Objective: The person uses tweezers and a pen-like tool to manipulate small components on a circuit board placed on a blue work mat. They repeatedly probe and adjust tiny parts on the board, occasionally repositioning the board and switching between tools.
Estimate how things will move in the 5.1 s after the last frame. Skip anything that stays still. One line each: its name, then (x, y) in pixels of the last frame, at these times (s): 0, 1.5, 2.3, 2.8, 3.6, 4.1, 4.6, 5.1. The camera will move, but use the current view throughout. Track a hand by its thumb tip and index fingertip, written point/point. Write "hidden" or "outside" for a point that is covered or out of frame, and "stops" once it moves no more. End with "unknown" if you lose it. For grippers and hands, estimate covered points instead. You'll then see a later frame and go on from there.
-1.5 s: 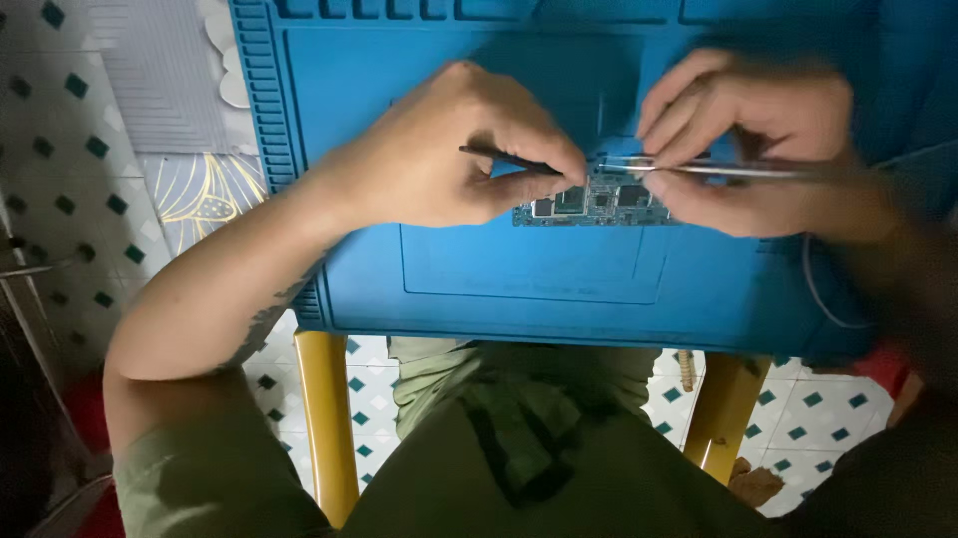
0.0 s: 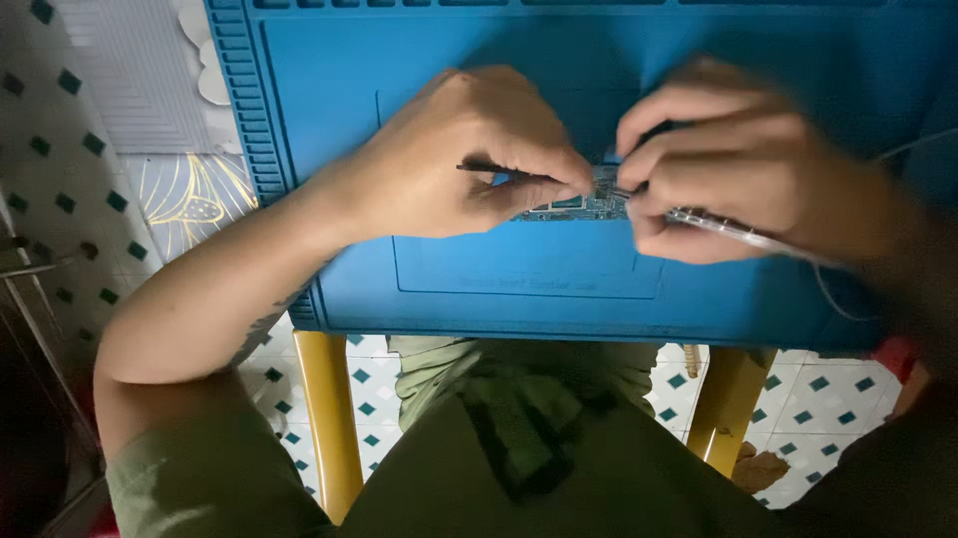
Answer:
black tweezers: (516, 173) (534, 187) (534, 187) (539, 185) (534, 180) (529, 163) (529, 149) (523, 144)
silver perforated tweezers: (726, 227) (778, 185) (748, 265) (794, 166) (778, 144) (774, 140) stops
left hand: (592, 194)/(597, 196) (606, 194)/(614, 188) (605, 197)/(614, 193) (601, 199)/(610, 197) (604, 202)/(617, 178) (594, 195)/(606, 164) (591, 163)/(602, 152) (593, 161)/(604, 148)
right hand: (621, 212)/(656, 210) (665, 206)/(692, 185) (637, 227)/(658, 218) (673, 187)/(691, 158) (645, 117)/(664, 93) stops

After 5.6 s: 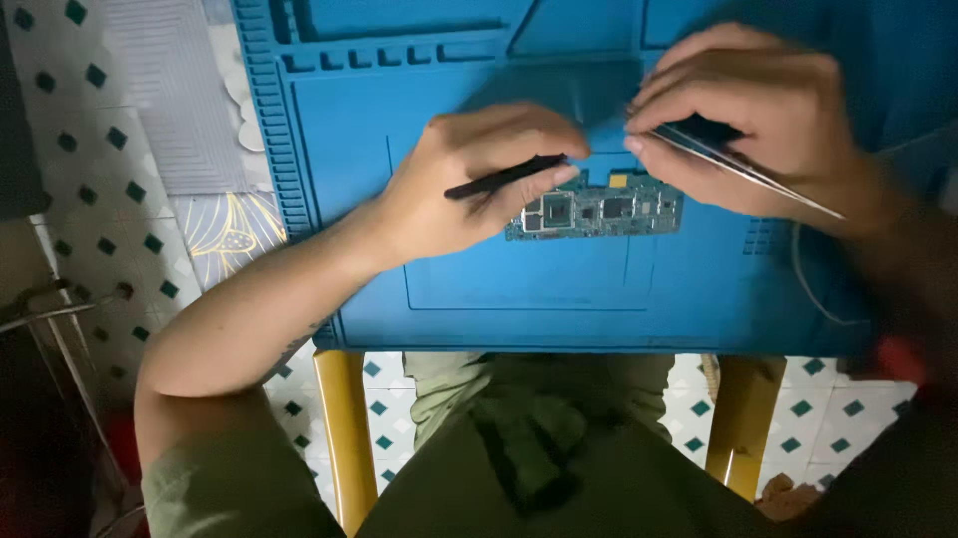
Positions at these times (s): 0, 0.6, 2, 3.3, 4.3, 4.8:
black tweezers: (513, 175) (511, 192) (505, 190) (505, 199) (512, 192) (513, 192)
left hand: (567, 179)/(584, 159) (564, 173)/(582, 148) (554, 178)/(571, 173) (561, 182)/(574, 184) (575, 193)/(564, 180) (572, 189)/(570, 177)

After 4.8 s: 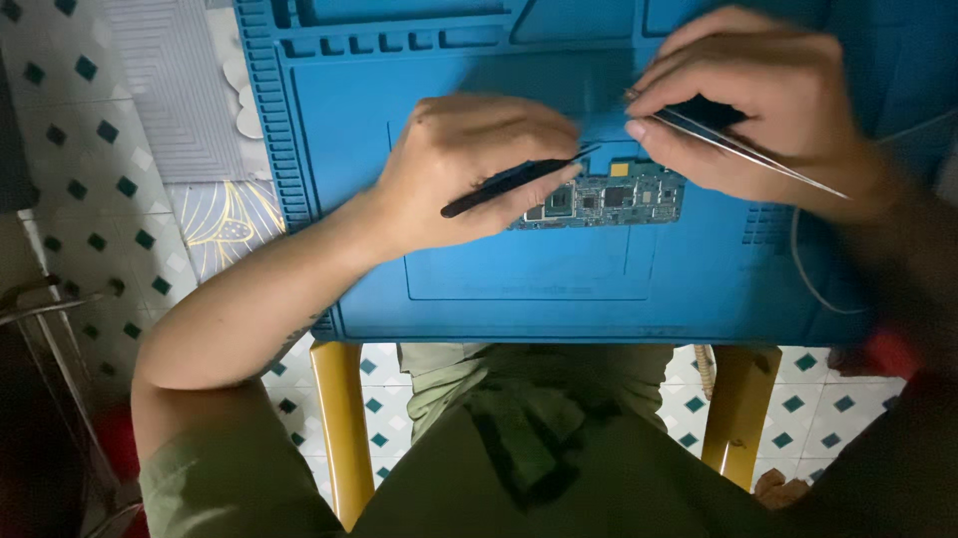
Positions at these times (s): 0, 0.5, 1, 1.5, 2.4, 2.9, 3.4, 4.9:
black tweezers: (515, 178) (512, 190) (500, 180) (494, 155) (505, 159) (510, 145) (497, 215) (517, 219)
silver perforated tweezers: (733, 145) (731, 144) (729, 147) (736, 151) (771, 78) (763, 97) (753, 121) (692, 248)
left hand: (575, 174)/(572, 162) (571, 188)/(573, 180) (552, 166)/(545, 179) (556, 140)/(567, 146) (582, 175)/(580, 164) (570, 132)/(578, 137) (568, 210)/(563, 225) (573, 210)/(581, 221)
right hand: (623, 128)/(636, 106) (621, 127)/(635, 106) (619, 131)/(634, 110) (628, 124)/(640, 101) (800, 97)/(826, 76) unknown

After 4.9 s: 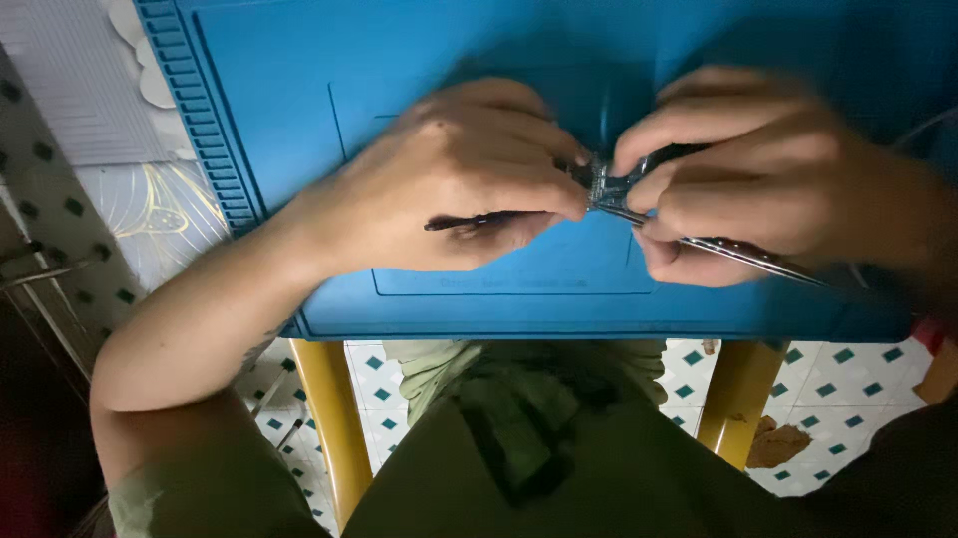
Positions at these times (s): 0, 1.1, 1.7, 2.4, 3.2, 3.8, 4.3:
silver perforated tweezers: (716, 247) (747, 212) (735, 234) (720, 248) (727, 251) (736, 243) (724, 301)
left hand: (567, 208)/(579, 219) (568, 211)/(582, 219) (563, 210)/(563, 231) (569, 213)/(565, 233) stops
right hand: (631, 226)/(673, 228) (650, 231)/(675, 202) (639, 243)/(667, 227) (634, 235)/(668, 234) (630, 230)/(690, 240) (626, 244)/(675, 234) (625, 243)/(660, 249)

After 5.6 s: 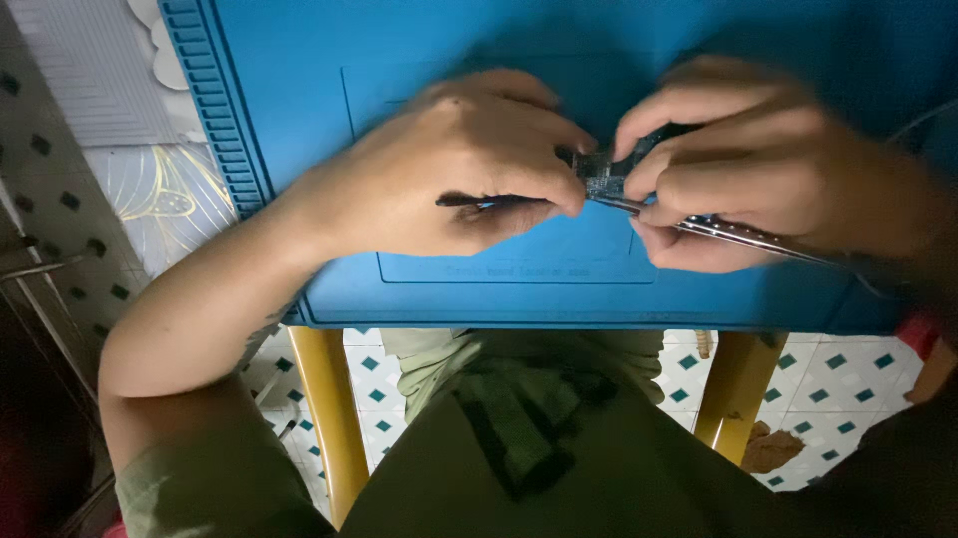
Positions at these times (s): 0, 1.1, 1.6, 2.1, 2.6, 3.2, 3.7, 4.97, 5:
green circuit board: (597, 173) (604, 169) (609, 141) (602, 182) (604, 199) (614, 193) (626, 188) (623, 178) (623, 178)
black tweezers: (506, 200) (437, 171) (460, 217) (426, 187) (460, 159) (481, 176) (482, 169) (481, 140) (486, 141)
silver perforated tweezers: (721, 232) (732, 178) (703, 147) (689, 196) (744, 174) (674, 157) (747, 109) (811, 79) (859, 90)
left hand: (569, 197)/(569, 216) (528, 200)/(527, 218) (518, 261)/(523, 271) (492, 228)/(507, 228) (542, 212)/(547, 203) (548, 231)/(559, 216) (556, 222)/(559, 212) (565, 166)/(579, 154) (567, 161)/(581, 151)
right hand: (627, 226)/(671, 219) (636, 182)/(632, 153) (629, 162)/(616, 132) (618, 237)/(615, 188) (639, 211)/(645, 162) (612, 202)/(602, 137) (630, 165)/(664, 79) (716, 72)/(708, 20) (772, 51)/outside

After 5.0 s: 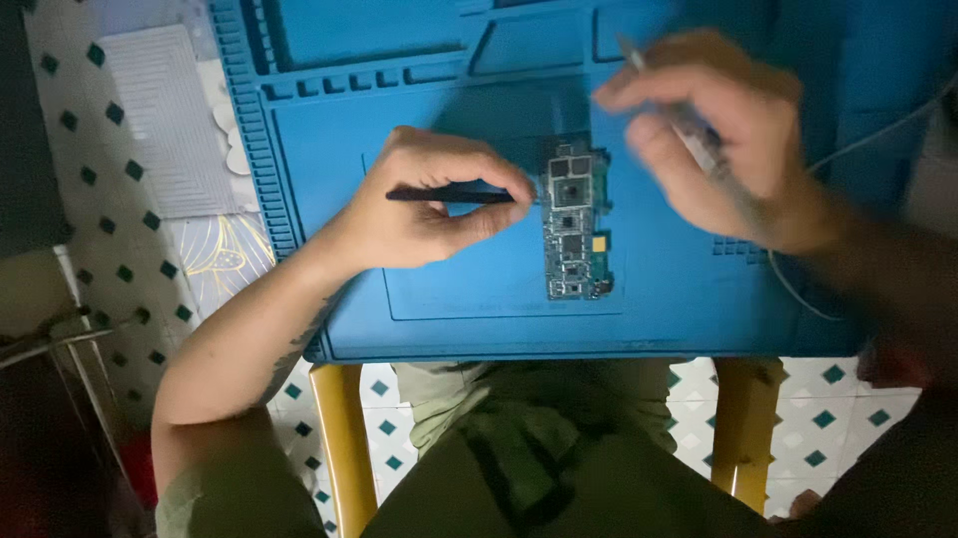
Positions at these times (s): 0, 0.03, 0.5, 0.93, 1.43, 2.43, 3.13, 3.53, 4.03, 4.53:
black tweezers: (461, 196) (465, 196) (535, 186) (504, 167) (505, 179) (493, 227) stops
silver perforated tweezers: (696, 143) (727, 149) (736, 122) (730, 159) (714, 187) (703, 236) (700, 239) (689, 256) (734, 195) (706, 156)
left hand: (525, 212)/(533, 203) (527, 209)/(534, 201) (593, 177)/(608, 178) (572, 160)/(586, 159) (567, 162)/(592, 165) (559, 225)/(586, 229) (560, 219)/(585, 225) (563, 225)/(589, 227) (564, 226)/(583, 233) (570, 222)/(587, 224)
right hand: (628, 142)/(619, 108) (657, 127)/(625, 87) (623, 98)/(645, 76) (644, 188)/(654, 161) (632, 194)/(656, 176) (625, 236)/(645, 226) (625, 247)/(647, 233) (612, 234)/(653, 237) (642, 197)/(659, 187) (623, 169)/(637, 143)

